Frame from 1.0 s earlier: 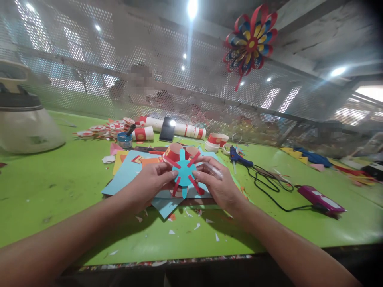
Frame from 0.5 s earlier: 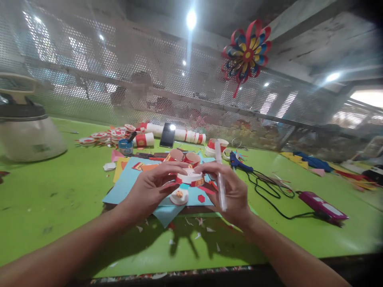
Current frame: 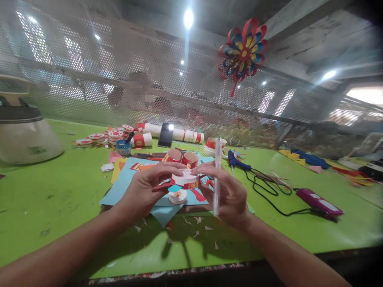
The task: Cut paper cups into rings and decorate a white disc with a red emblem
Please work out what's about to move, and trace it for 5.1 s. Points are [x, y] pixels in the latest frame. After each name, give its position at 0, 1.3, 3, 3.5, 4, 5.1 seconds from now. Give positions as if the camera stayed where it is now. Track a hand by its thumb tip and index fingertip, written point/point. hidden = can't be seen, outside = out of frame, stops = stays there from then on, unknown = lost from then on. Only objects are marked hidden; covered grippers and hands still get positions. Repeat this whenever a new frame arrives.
blue and red paper flower on a cup ring: [186, 180] [206, 155] hidden hidden [245, 161] [245, 161]
clear white pen: [217, 177] [222, 159] hidden hidden hidden [224, 183]
left hand: [180, 186]/[184, 178] [178, 176]/[175, 169] [180, 183]/[178, 178] [178, 185]/[178, 184] [178, 185]/[179, 183] [172, 179]/[168, 169]
right hand: [198, 188]/[199, 173] [211, 158]/[215, 153] unknown

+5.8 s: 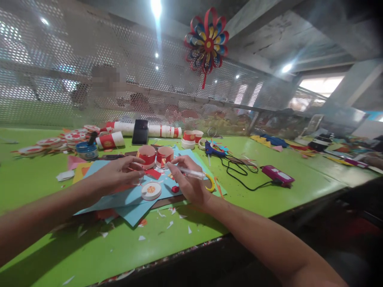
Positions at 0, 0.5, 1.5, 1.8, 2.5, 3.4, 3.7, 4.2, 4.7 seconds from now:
clear white pen: [187, 171] [186, 174] [180, 163] [177, 165] [179, 163] [177, 167] [175, 169] [176, 175] [176, 176]
left hand: [149, 172]/[145, 166] [141, 191]/[147, 170] [146, 201]/[153, 176] [146, 202]/[153, 177] [150, 199]/[155, 174] [152, 196]/[155, 176] stops
right hand: [169, 165]/[171, 166] [168, 168]/[169, 170] [177, 153]/[167, 166] [175, 155]/[167, 168] [172, 163]/[170, 167] [167, 166]/[170, 177] [165, 168]/[171, 184] [159, 183]/[162, 184] [159, 184]/[163, 186]

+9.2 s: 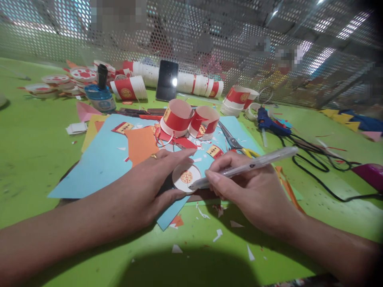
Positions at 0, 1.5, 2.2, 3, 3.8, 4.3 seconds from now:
clear white pen: [243, 168] [244, 169] [244, 170] [239, 169] [256, 179] [260, 182]
white disc with a red emblem: [187, 178] [186, 177] [187, 178] [188, 180] [200, 188] [193, 176]
left hand: [186, 189]/[195, 155] [187, 190]/[198, 158] [186, 193]/[201, 161] [186, 193]/[201, 158] [193, 206]/[216, 158] [190, 195]/[196, 148]
right hand: [207, 175]/[212, 182] [208, 176]/[212, 183] [207, 179]/[213, 187] [205, 181]/[211, 190] [211, 174]/[209, 164] [213, 186]/[215, 166]

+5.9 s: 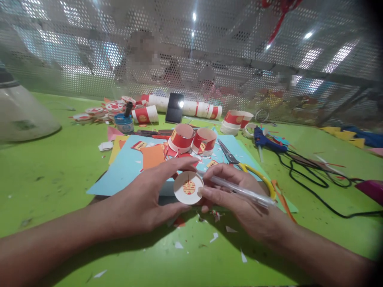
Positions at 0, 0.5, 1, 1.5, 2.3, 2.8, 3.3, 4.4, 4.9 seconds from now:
clear white pen: [236, 188] [234, 173] [231, 179] stops
left hand: [189, 204]/[199, 165] [185, 200]/[193, 172] [185, 201]/[193, 172] [184, 199]/[194, 170] [185, 201]/[193, 170] [187, 200]/[193, 171] [188, 203]/[193, 166] stops
right hand: [202, 191]/[206, 184] [212, 169]/[201, 179] [199, 183]/[204, 189] [197, 184]/[202, 192] stops

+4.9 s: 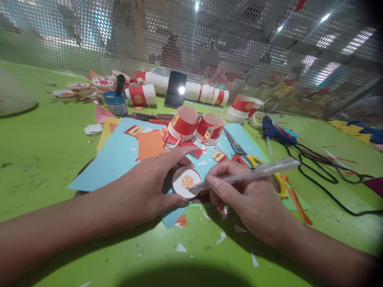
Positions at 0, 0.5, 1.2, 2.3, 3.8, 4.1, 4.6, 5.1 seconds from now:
right hand: [204, 179]/[209, 188] [206, 182]/[211, 192] [205, 183]/[211, 192] [206, 182]/[211, 190] [205, 188]/[210, 195] stops

